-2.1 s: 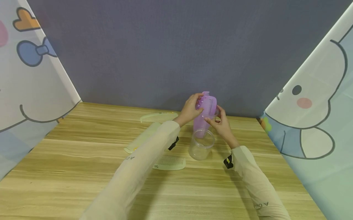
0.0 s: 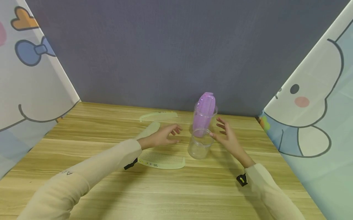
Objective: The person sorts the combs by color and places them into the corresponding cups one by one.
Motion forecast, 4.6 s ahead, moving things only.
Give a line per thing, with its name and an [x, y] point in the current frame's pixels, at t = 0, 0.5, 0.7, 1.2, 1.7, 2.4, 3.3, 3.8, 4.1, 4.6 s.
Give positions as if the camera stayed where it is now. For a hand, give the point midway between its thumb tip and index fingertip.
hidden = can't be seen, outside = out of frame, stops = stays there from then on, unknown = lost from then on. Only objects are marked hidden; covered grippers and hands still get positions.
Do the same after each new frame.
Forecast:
pale green comb: [162, 161] [162, 161] [162, 161] [166, 162] [166, 161] [158, 160] [165, 141] [172, 123] [177, 115] [191, 109]
left hand: [180, 137] [174, 155] [173, 161] [172, 164] [172, 164] [171, 157] [173, 132] [174, 111] [177, 103] [189, 96]
right hand: [217, 127] [209, 138] stops

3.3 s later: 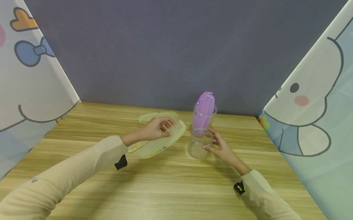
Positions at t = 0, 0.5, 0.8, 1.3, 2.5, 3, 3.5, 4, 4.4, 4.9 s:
pale green comb: [164, 141] [171, 122] [176, 115] [190, 108] [199, 123] [199, 129] stops
left hand: [172, 132] [174, 110] [176, 102] [188, 95] [196, 112] [198, 120] [196, 119] [195, 120] [194, 120] [182, 122]

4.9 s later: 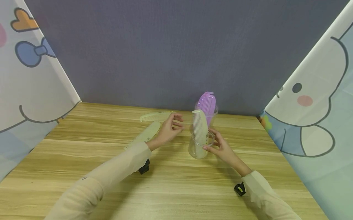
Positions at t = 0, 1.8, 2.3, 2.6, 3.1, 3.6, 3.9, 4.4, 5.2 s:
pale green comb: [143, 135] [146, 138] [146, 137] [146, 137] [145, 137] [145, 134] [147, 130] [155, 120] [170, 108]
left hand: [182, 123] [152, 128] [152, 127] [152, 126] [150, 124] [150, 120] [150, 115] [154, 105] [166, 93]

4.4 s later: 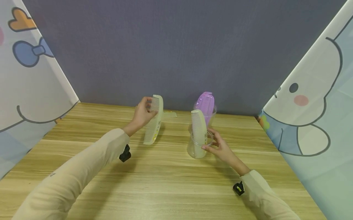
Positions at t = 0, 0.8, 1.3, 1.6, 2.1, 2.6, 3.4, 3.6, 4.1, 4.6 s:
pale green comb: [154, 120] [169, 107] [182, 107] [191, 108] [199, 115] [201, 125] [200, 131] stops
left hand: [153, 105] [165, 93] [179, 94] [187, 94] [194, 102] [197, 113] [195, 120] [194, 120] [192, 120] [191, 121]

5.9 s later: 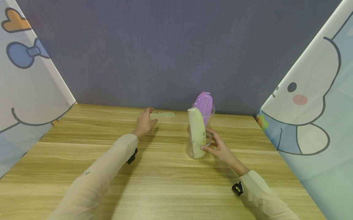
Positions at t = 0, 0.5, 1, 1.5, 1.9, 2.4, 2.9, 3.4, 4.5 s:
left hand: [154, 115] [148, 113] [144, 116] [143, 116] [143, 117] [143, 117] [143, 118] [143, 118] [147, 109]

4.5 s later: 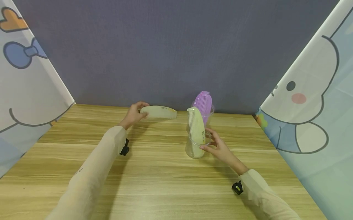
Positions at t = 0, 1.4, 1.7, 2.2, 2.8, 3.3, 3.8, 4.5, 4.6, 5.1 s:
pale green comb: [158, 112] [167, 109] [165, 109] [169, 101] [175, 100] [188, 108] [196, 119] [198, 131] stops
left hand: [146, 109] [158, 97] [159, 94] [161, 84] [166, 78] [181, 87] [191, 99] [194, 112] stops

